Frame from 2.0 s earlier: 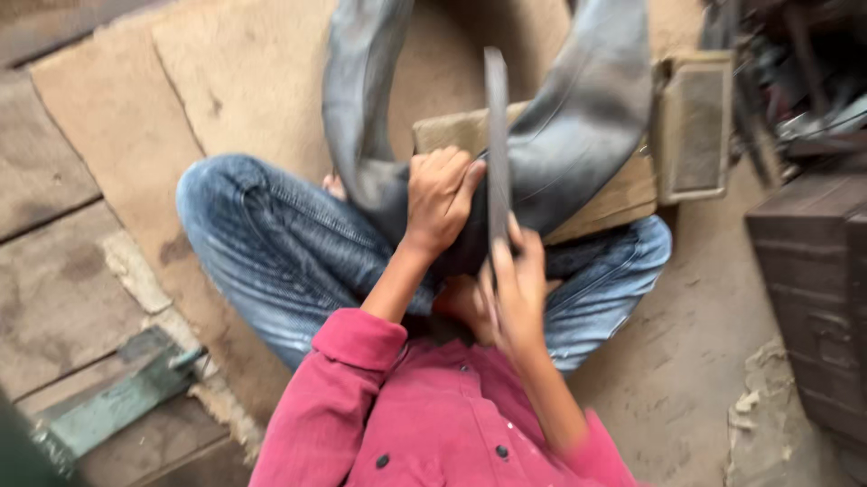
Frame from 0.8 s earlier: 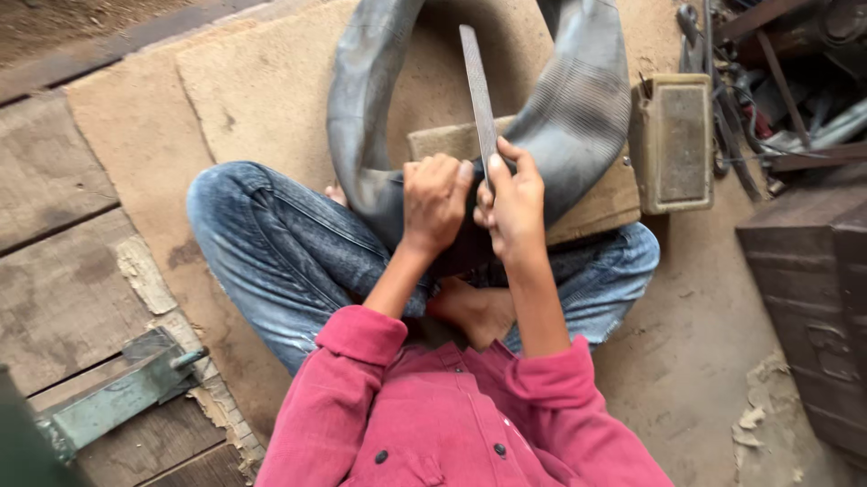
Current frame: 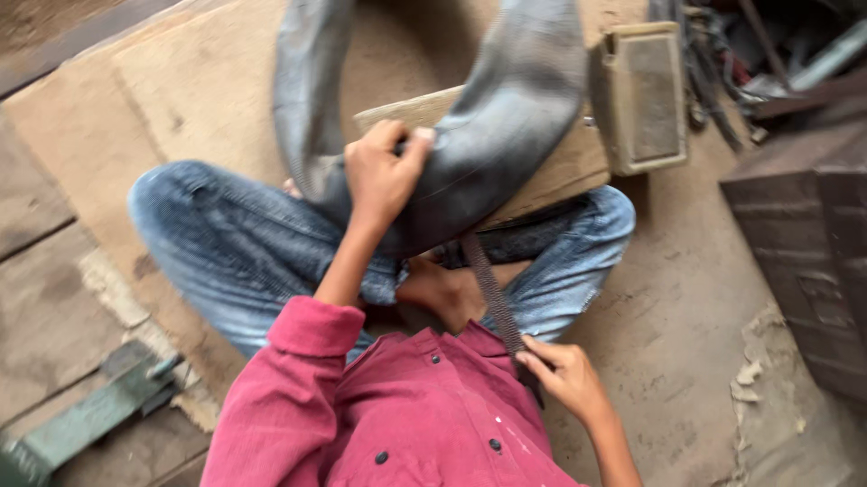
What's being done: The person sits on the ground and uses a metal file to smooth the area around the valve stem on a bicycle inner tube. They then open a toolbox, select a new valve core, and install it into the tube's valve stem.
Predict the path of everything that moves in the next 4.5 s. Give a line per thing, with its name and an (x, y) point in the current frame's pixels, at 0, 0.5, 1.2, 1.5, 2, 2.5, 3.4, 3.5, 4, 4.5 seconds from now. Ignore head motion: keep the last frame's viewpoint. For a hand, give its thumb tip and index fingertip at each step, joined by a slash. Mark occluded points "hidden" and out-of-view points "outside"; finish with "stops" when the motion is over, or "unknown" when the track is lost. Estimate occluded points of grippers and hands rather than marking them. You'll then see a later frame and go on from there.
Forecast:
grey rubber inner tube: (494, 135) (479, 147) (486, 156) (488, 148) (486, 139) (487, 141) (502, 126) (504, 125) (510, 117) (506, 117)
small toolbox with hinged lid: (641, 97) (638, 99) (691, 118) (670, 135) (670, 118) stops
wooden-handled roller tool: hidden hidden (701, 127) (701, 127) (672, 124) (727, 106) (653, 102) stops
left hand: (422, 128)/(406, 141) (396, 126)/(389, 150) (408, 124)/(401, 150) (408, 122)/(405, 140) (407, 120)/(405, 136) (407, 112)/(403, 131) stops
right hand: (525, 352)/(531, 337) (608, 155)/(653, 96) (617, 174)/(628, 167) (603, 187)/(598, 185) (607, 154)/(630, 135) (682, 133)/(681, 126) (630, 118)/(634, 107) (632, 115)/(641, 109) (665, 115)/(668, 105) (687, 116)/(684, 117)

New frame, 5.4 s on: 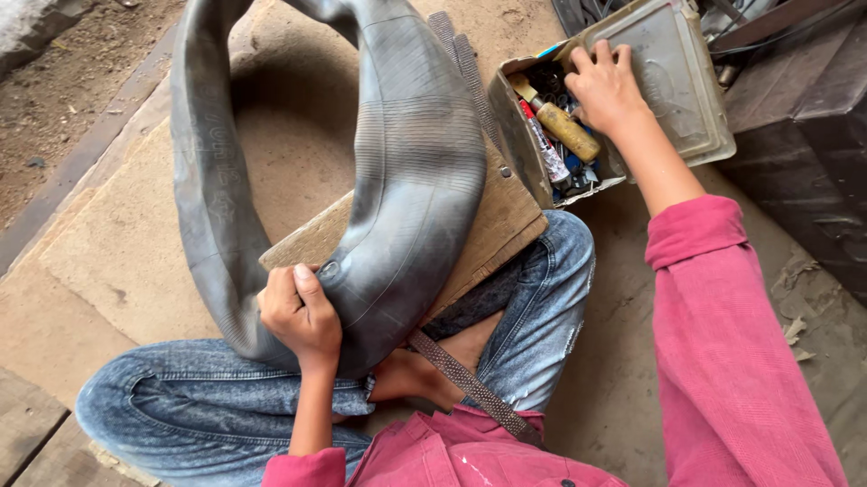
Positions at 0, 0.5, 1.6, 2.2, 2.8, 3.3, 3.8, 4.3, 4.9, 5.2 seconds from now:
grey rubber inner tube: (410, 216) (411, 212) (412, 220) (412, 220) (412, 222) (412, 215) (414, 233) (376, 257) stops
red and white glue tube: (543, 142) (543, 142) (543, 142) (543, 133) (535, 119) (541, 115) stops
metal valve stem: hidden hidden hidden hidden hidden (591, 155) (502, 296) (438, 347) (426, 358) (428, 352)
left hand: (302, 266)/(316, 274) (304, 267)/(317, 275) (300, 267)/(312, 276) (300, 266)/(314, 274) (296, 268)/(310, 275) (300, 270)/(314, 276) (362, 292)/(325, 273) (427, 375)/(409, 351) (420, 384)/(404, 369) (416, 380)/(403, 371)
right hand: (582, 112)/(576, 89) (587, 99)/(578, 86) (567, 167)/(563, 156) (558, 170)/(566, 159) (551, 162)/(543, 154) (593, 155)/(577, 142) (524, 289)/(506, 286) (461, 330)/(456, 321) (449, 349)/(447, 330) (444, 354)/(433, 320)

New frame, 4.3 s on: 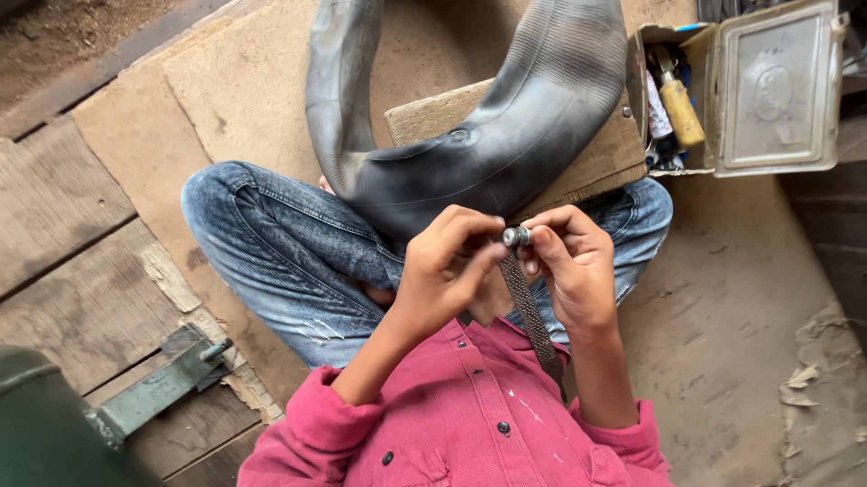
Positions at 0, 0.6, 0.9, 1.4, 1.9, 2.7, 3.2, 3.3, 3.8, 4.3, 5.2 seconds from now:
grey rubber inner tube: (522, 135) (522, 135) (522, 135) (522, 135) (522, 135) (522, 135) (507, 117) (509, 113) (514, 66) (509, 66) (506, 86)
metal valve stem: (516, 237) (507, 238) (511, 233) (511, 233) (503, 212) (580, 188) (553, 152) (527, 134) (463, 119) (450, 119) (443, 130)
left hand: (502, 253)/(500, 221) (499, 255)/(490, 235) (497, 250)/(489, 236) (494, 250)/(486, 234) (499, 227)/(491, 210) (572, 199)/(569, 183) (476, 154)/(439, 134) (447, 130)/(409, 125) (451, 137)/(426, 129) (451, 140)/(426, 130) (446, 164)/(438, 136)
right hand: (539, 231)/(531, 227) (527, 240)/(528, 225) (519, 244)/(518, 213) (525, 244)/(522, 211) (516, 236)/(518, 198) (598, 183)/(595, 173) (563, 152)/(561, 138) (536, 137)/(534, 119) (473, 120)/(469, 106) (458, 114)/(452, 101) (448, 128)/(449, 120)

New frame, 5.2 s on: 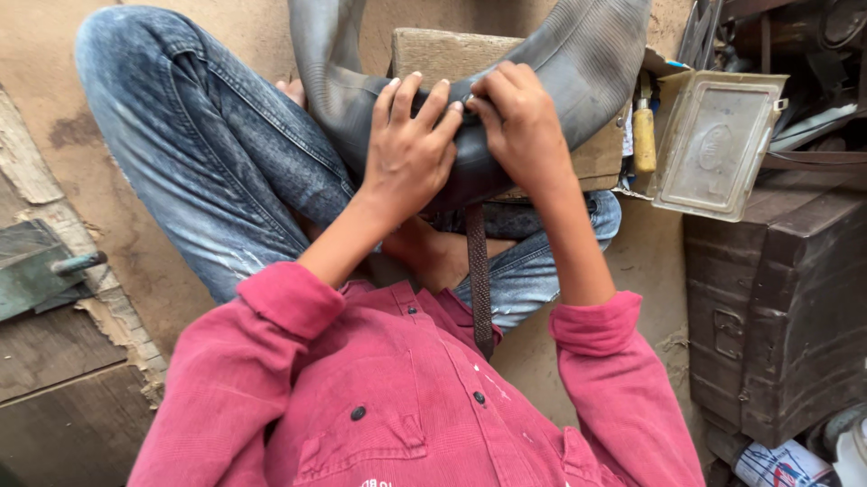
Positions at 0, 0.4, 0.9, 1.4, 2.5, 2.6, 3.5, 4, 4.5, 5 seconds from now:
grey rubber inner tube: (562, 88) (558, 82) (542, 84) (556, 99) (588, 125) (573, 140) (564, 140) (560, 136) (563, 134) (571, 139)
wooden-handled roller tool: (643, 134) (643, 134) (643, 134) (643, 134) (643, 134) (643, 134) (643, 134) (643, 134) (672, 175) (656, 153)
red and white glue tube: (627, 135) (627, 135) (627, 135) (627, 135) (627, 135) (627, 135) (653, 155) (666, 174) (678, 158) (678, 158)
metal valve stem: (469, 103) (468, 106) (461, 106) (463, 105) (615, 169) hidden hidden hidden hidden hidden
left hand: (452, 140)/(457, 106) (449, 147)/(448, 115) (448, 145)/(443, 111) (452, 136)/(452, 98) (490, 140)/(461, 84) (487, 138)/(456, 83) (492, 131)/(446, 83) (491, 119)/(448, 77) (493, 116)/(453, 75) (495, 120)/(456, 77)
right hand: (474, 103)/(481, 96) (470, 110)/(474, 98) (468, 102)/(472, 98) (463, 111)/(468, 100) (643, 170)/(623, 165) (680, 207)/(653, 206) (625, 184)/(645, 169) (626, 193)/(650, 187) (611, 184)/(636, 189) (611, 171)/(623, 154)

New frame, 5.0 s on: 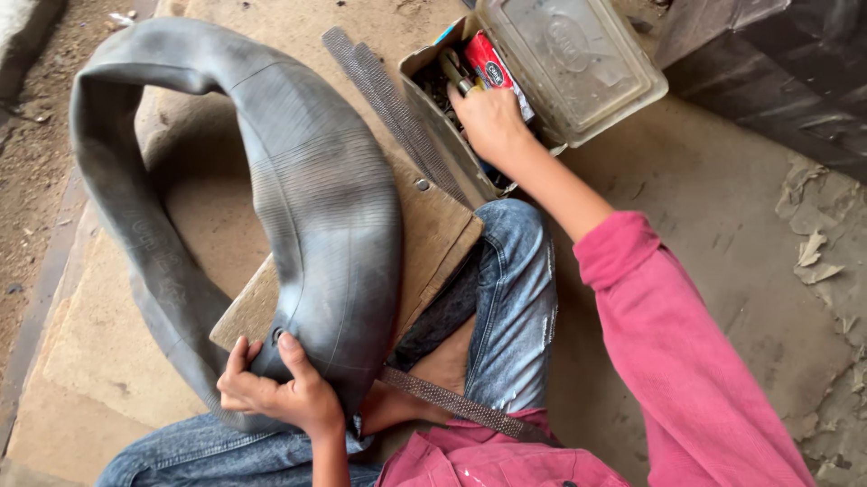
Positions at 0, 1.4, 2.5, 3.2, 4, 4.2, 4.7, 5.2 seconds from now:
grey rubber inner tube: (345, 264) (333, 266) (306, 245) (313, 215) (310, 223) (304, 229) (288, 240) (288, 233)
wooden-handled roller tool: (465, 87) (448, 98) stops
metal valve stem: hidden (448, 267) (354, 278) (328, 255) (316, 278) (309, 287) (303, 288) (297, 282)
metal valve stem: hidden (433, 274) (351, 276) (315, 261) (309, 282) (302, 288) (301, 282) (297, 277)
left hand: (289, 333)/(247, 341) (291, 325)/(249, 331) (308, 306)/(280, 297) (327, 289)/(300, 288) (302, 290)/(292, 292) (297, 293)/(287, 296) stops
right hand: (473, 115)/(464, 93) (436, 293)/(439, 260) (347, 303)/(339, 277) (319, 274)/(306, 262) (304, 286)/(294, 282) (303, 295)/(289, 290) (302, 291)/(288, 285) (293, 287)/(304, 286)

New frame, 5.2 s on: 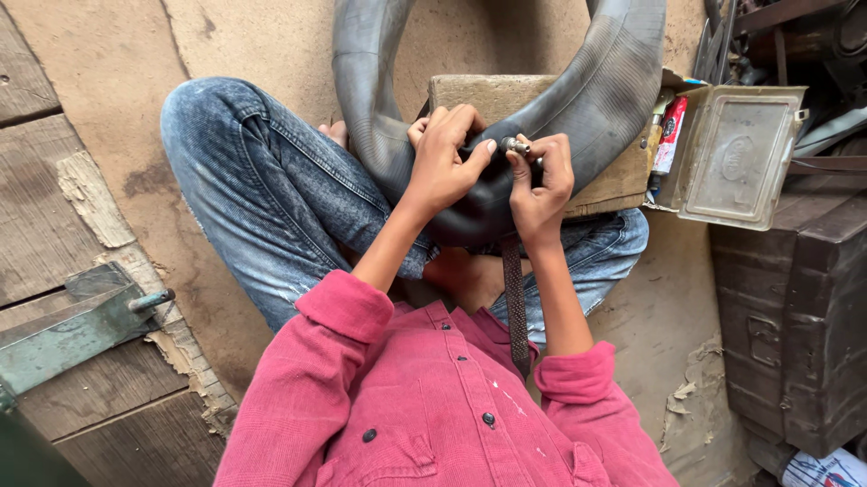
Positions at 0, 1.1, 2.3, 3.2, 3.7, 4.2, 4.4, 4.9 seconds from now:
grey rubber inner tube: (583, 119) (561, 156) (555, 164) (588, 166) stops
metal valve stem: (523, 149) (652, 213) hidden hidden hidden hidden hidden hidden
metal valve stem: (511, 145) (617, 188) (617, 188) (533, 246) (541, 245) (542, 251) stops
left hand: (493, 147)/(479, 139) (479, 151)/(470, 144) (472, 149)/(464, 143) (518, 252)/(526, 232) (525, 249)/(526, 240) (528, 256)/(529, 242) stops
right hand: (510, 148)/(524, 157) (634, 209)/(659, 191) (609, 197)/(629, 180) (532, 252)/(534, 237) (541, 262)/(543, 239) (548, 262)/(544, 240) (551, 259)/(540, 243) (553, 255)/(537, 243)

